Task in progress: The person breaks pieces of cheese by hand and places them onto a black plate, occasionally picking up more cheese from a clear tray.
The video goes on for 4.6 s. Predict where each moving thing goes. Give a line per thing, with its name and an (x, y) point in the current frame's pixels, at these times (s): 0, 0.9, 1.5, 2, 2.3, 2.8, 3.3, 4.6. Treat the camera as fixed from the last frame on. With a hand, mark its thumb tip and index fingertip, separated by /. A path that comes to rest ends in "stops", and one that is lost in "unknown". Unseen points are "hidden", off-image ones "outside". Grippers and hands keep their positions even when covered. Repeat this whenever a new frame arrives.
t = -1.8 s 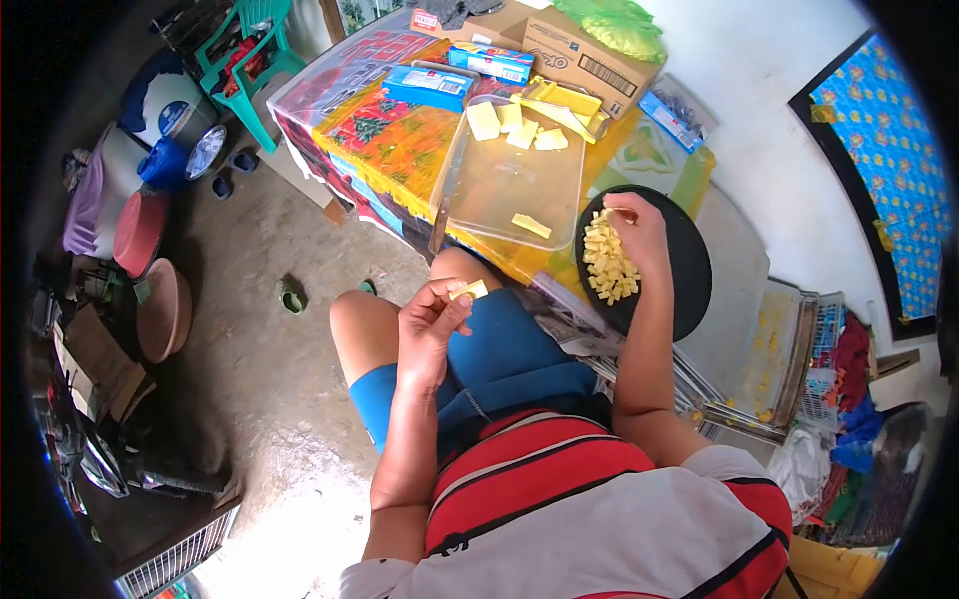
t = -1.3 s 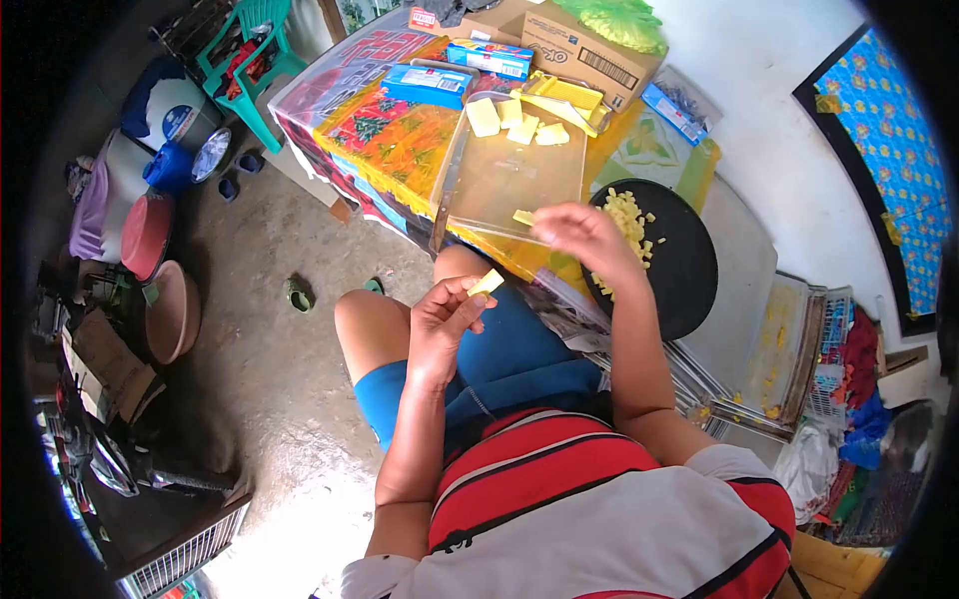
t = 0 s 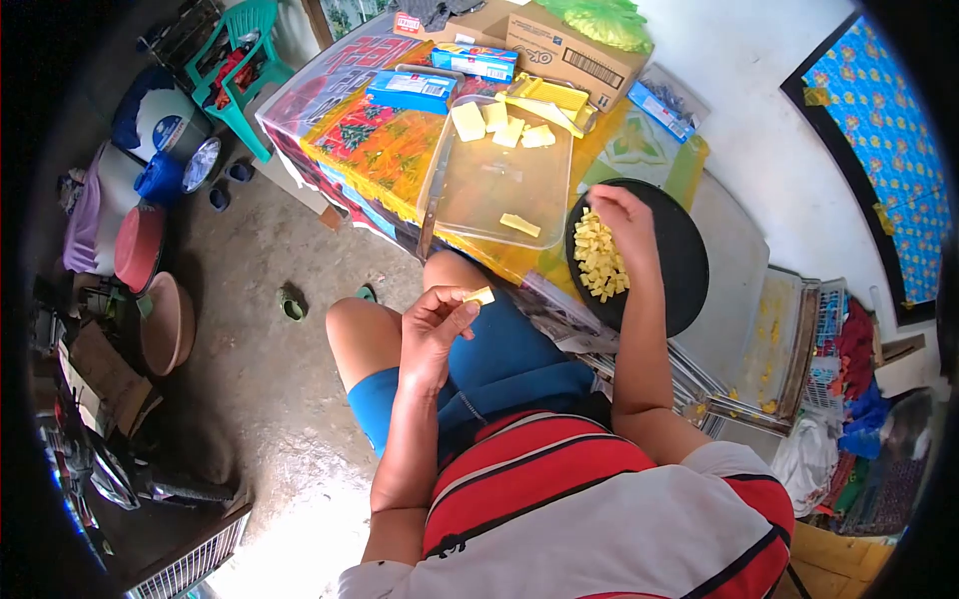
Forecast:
short cheese strip: (478, 297) (462, 301) (477, 298) (472, 304) (471, 308) (474, 304) (482, 310) (455, 294)
right hand: (596, 206)/(590, 193) (530, 238)/(524, 233) (580, 211)/(578, 202) (484, 306)/(472, 294) (494, 291)/(480, 282) (634, 210)/(639, 204) (500, 312)/(479, 288) (464, 287)/(449, 278)

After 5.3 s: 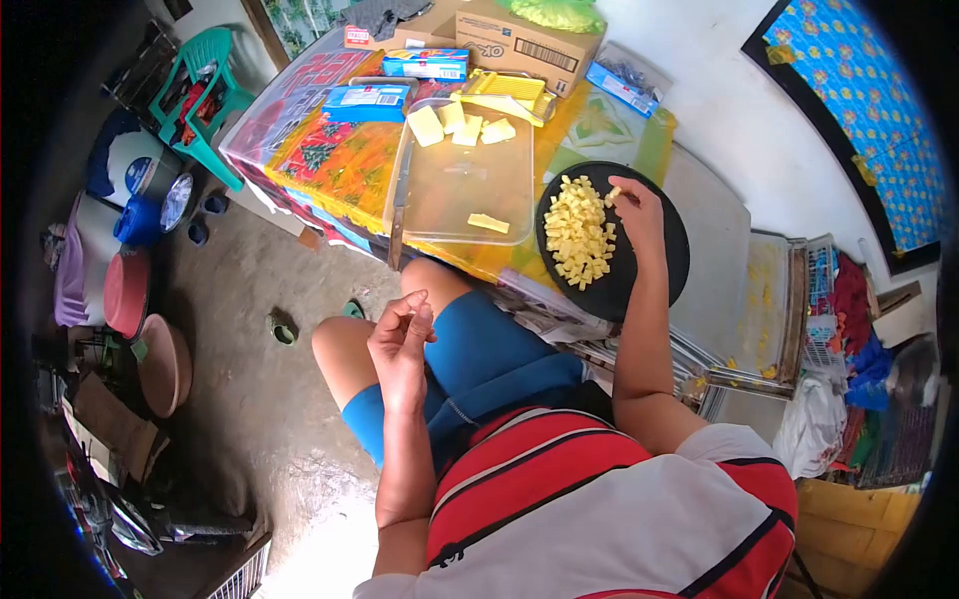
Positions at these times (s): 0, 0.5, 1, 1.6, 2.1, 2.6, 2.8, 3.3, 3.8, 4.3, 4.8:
short cheese strip: (613, 193) (613, 199) (614, 191) (635, 229) hidden hidden hidden hidden hidden hidden hidden
long cheese strip: (489, 223) (489, 223) (489, 223) (489, 223) (489, 223) (489, 223) (478, 222) (481, 223) (478, 204) (468, 201) (463, 204)
left hand: (427, 310)/(425, 295) (432, 310)/(432, 298) (431, 312)/(433, 300) (432, 313)/(434, 301) (432, 312)/(434, 302) (428, 312)/(433, 302) (437, 306)/(442, 298) (444, 271)/(448, 268) (459, 235)/(465, 238) (464, 229)/(475, 232) (456, 233)/(467, 234)
right hand: (617, 197)/(613, 179) (622, 199)/(620, 181) (624, 194)/(619, 170) (641, 220)/(646, 216) (559, 201)/(562, 190) (486, 217)/(480, 204) (489, 215)/(482, 206) (494, 229)/(493, 213) (489, 209)/(480, 195) (479, 210)/(469, 195) (477, 208)/(460, 196)

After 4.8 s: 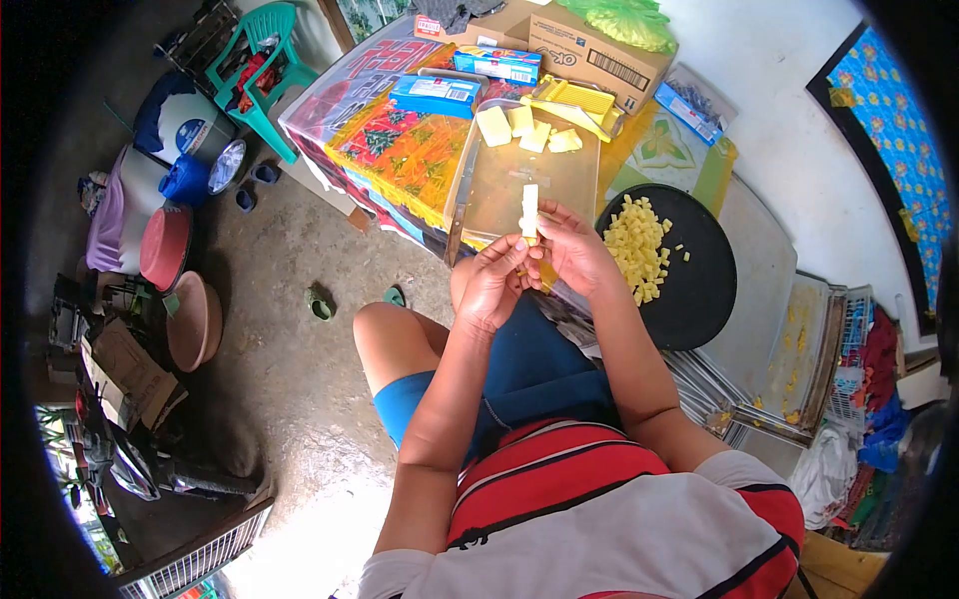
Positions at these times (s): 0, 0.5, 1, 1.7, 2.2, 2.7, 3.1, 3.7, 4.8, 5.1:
long cheese strip: (529, 213) (588, 201) (648, 222) (645, 246) (663, 245) (660, 248) (679, 251) (677, 245) (685, 247) (670, 246)
left hand: (520, 241)/(530, 243) (540, 235)/(553, 223) (636, 230)/(634, 242) (644, 258)/(638, 256) (662, 257)/(658, 248) (663, 262)/(661, 251) (652, 264)/(646, 257) (660, 280)/(661, 259) (665, 262)/(666, 254) (663, 259)/(658, 254)
right hand: (544, 219)/(527, 204) (598, 211)/(583, 189) (659, 234)/(656, 202) (652, 249)/(648, 235) (668, 247)/(667, 236) (669, 247)/(670, 241) (678, 246)/(679, 242) (690, 245)/(684, 237) (698, 254)/(694, 239) (687, 256)/(685, 239)

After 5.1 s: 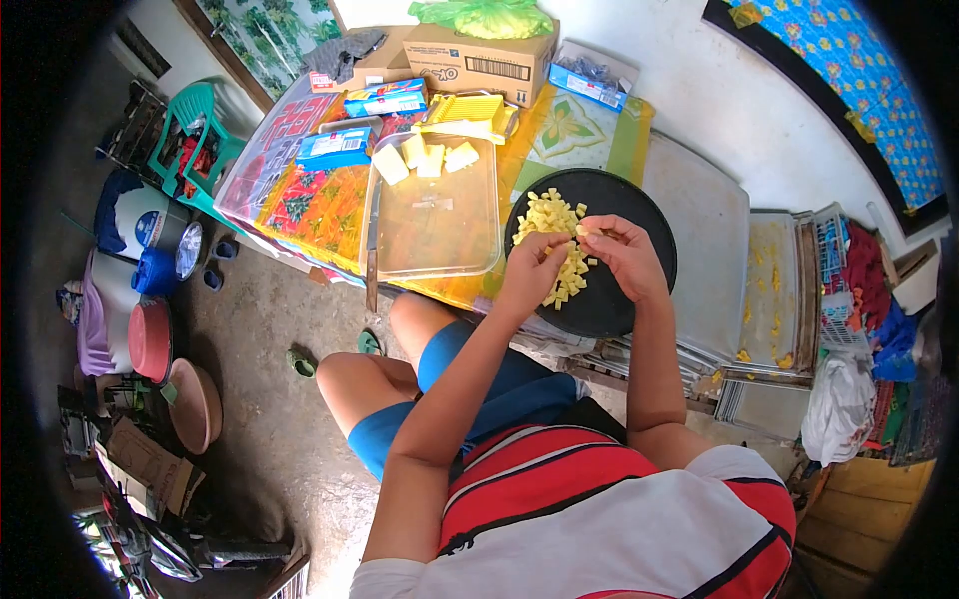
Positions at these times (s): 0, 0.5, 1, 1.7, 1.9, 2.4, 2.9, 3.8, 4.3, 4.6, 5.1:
left hand: (568, 249)/(564, 245) (566, 239)/(573, 254) (575, 254)/(571, 241) (572, 249)/(567, 250) (576, 267)/(566, 258) (572, 246)/(561, 236) (563, 242)/(565, 238) (510, 265)/(502, 242) (436, 293)/(424, 278) (403, 310)/(393, 297) (384, 313)/(381, 300)
right hand: (591, 239)/(586, 222) (581, 251)/(579, 229) (595, 238)/(587, 219) (593, 235)/(590, 217) (602, 232)/(602, 214) (586, 242)/(585, 228) (585, 243)/(580, 232) (630, 209)/(635, 196) (484, 239)/(489, 213) (448, 195)/(455, 170) (445, 178)/(454, 144)

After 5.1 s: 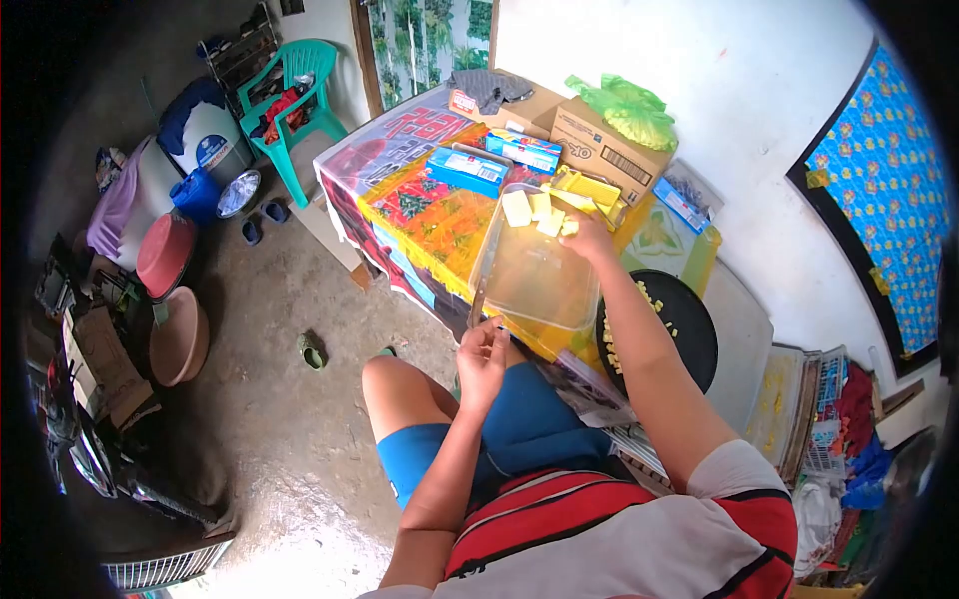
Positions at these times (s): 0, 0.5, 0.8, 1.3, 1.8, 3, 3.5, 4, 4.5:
cheese slab: (569, 226) (570, 230) (574, 231) (556, 266) (525, 299) (502, 317) (508, 314) (503, 321) (489, 324)
left hand: (502, 333)/(500, 321) (510, 340)/(508, 328) (512, 341)/(510, 327) (508, 298)/(506, 287) (515, 313)/(510, 299) (490, 315)/(501, 310) (503, 312)/(504, 305) (497, 322)/(505, 321) (468, 323)/(480, 319)
right hand: (562, 241)/(575, 215) (568, 239)/(576, 218) (565, 240)/(578, 228) (570, 249)/(543, 253) (530, 298)/(515, 285) (546, 281)/(549, 261) (540, 286)/(550, 257) (513, 329)/(503, 307) (498, 323)/(488, 301)

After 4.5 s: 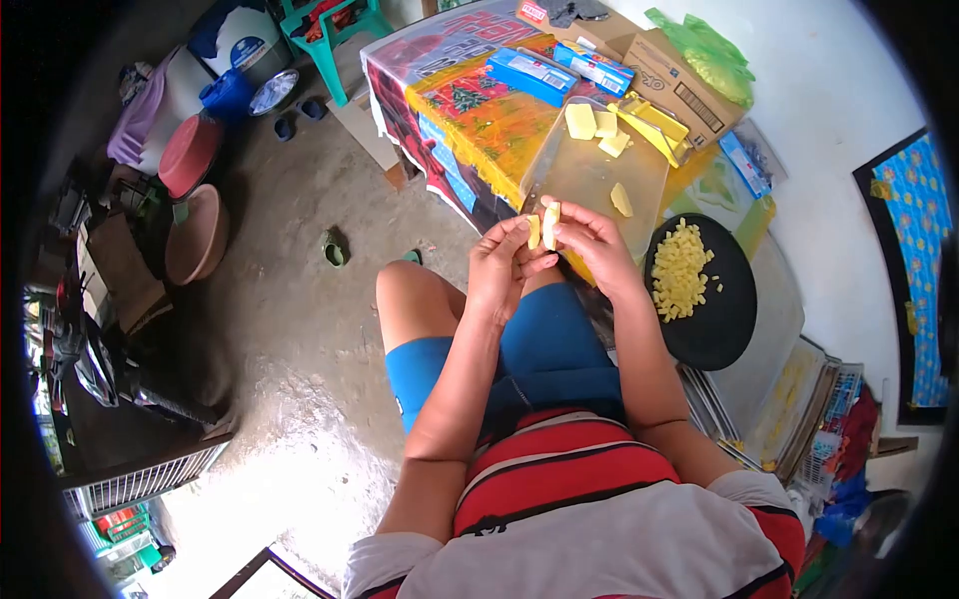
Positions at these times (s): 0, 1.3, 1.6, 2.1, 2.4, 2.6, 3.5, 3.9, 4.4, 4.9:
cheese slab: (544, 228) (545, 229) (552, 223) (482, 217) (447, 216) (438, 213) (489, 215) (530, 226) (575, 245) (658, 250)
left hand: (521, 221)/(535, 220) (518, 225)/(532, 224) (521, 233)/(528, 226) (463, 227)/(472, 224) (430, 226)/(439, 224) (426, 222)/(431, 220) (473, 223)/(478, 228) (520, 235)/(523, 234) (572, 240)/(576, 241) (666, 247)/(663, 253)
right hand: (555, 228)/(546, 202) (564, 224)/(547, 208) (564, 222)/(558, 192) (489, 225)/(483, 193) (453, 218)/(448, 193) (442, 211)/(437, 188) (507, 209)/(501, 189) (547, 220)/(542, 197) (634, 235)/(627, 213) (684, 258)/(672, 248)

